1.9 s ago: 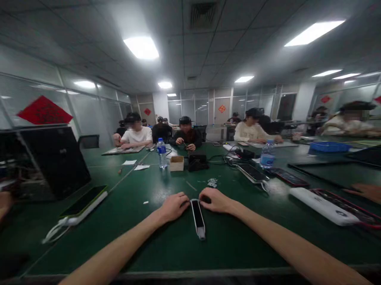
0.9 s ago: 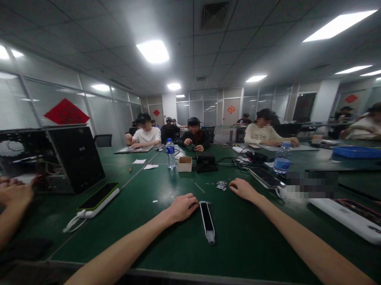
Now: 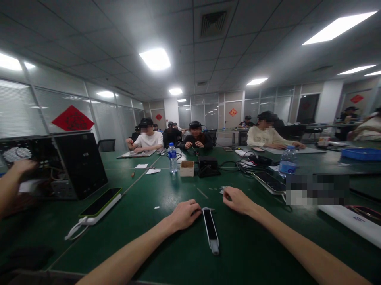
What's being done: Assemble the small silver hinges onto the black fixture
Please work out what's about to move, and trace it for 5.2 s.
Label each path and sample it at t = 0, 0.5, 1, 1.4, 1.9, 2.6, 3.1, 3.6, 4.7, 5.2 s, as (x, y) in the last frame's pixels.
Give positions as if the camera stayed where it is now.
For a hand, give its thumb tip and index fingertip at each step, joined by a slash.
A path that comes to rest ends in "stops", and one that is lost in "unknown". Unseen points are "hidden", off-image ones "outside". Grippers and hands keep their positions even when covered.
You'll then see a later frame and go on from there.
right hand: (224, 198)/(224, 200) (218, 208)/(217, 210) (217, 209)/(216, 210) (216, 210)/(215, 210) stops

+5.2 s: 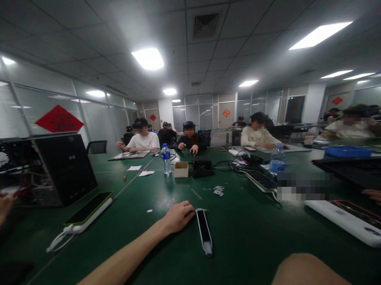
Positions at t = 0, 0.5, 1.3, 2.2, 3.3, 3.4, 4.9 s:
left hand: (194, 213)/(195, 214) (195, 212)/(195, 214) (195, 212)/(196, 213) (194, 214)/(195, 214) (195, 213)/(196, 213) (195, 212)/(196, 213) (187, 206)/(185, 208)

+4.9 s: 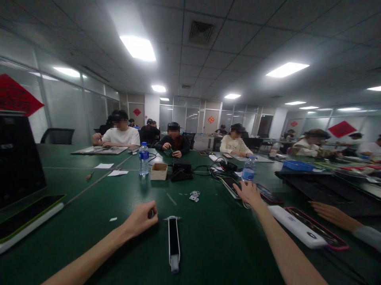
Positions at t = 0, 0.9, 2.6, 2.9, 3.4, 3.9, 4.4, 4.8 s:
left hand: (157, 215)/(155, 217) (163, 219)/(164, 218) (167, 217)/(166, 220) (167, 216)/(167, 219) (168, 216)/(167, 218) (168, 217)/(167, 219) (167, 217)/(166, 221) (166, 219)/(167, 221)
right hand: (234, 184)/(239, 183) (242, 187)/(240, 185) (245, 185)/(240, 186) (245, 186)/(241, 186) (243, 188)/(240, 186) stops

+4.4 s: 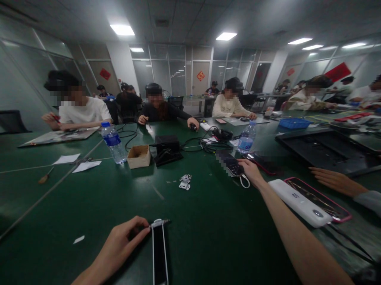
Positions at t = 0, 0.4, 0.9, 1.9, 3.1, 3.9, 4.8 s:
right hand: (239, 163)/(236, 161) (239, 164)/(237, 161) (239, 164)/(236, 161) (240, 165)/(237, 162) (170, 225)/(166, 222) stops

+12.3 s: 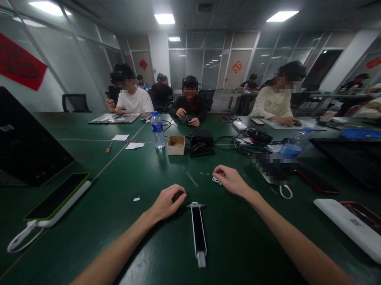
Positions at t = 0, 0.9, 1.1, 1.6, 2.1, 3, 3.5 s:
bunch of small silver hinge plates: (217, 180) (217, 180) (216, 179) (215, 178) (237, 181) stops
tiny silver hinge piece: (213, 174) (190, 191) (183, 194) (185, 206) stops
left hand: (185, 195)/(185, 196) (185, 196)/(189, 194) (181, 199)/(184, 198) (181, 205)/(184, 204) (182, 206)/(184, 206) (183, 210)/(187, 209) (184, 208)/(188, 208)
right hand: (214, 174)/(213, 175) (191, 194)/(191, 190) (209, 175)/(209, 174) (215, 173)/(214, 175) (236, 178)/(236, 178) (237, 159)/(236, 159) (224, 169)/(222, 169)

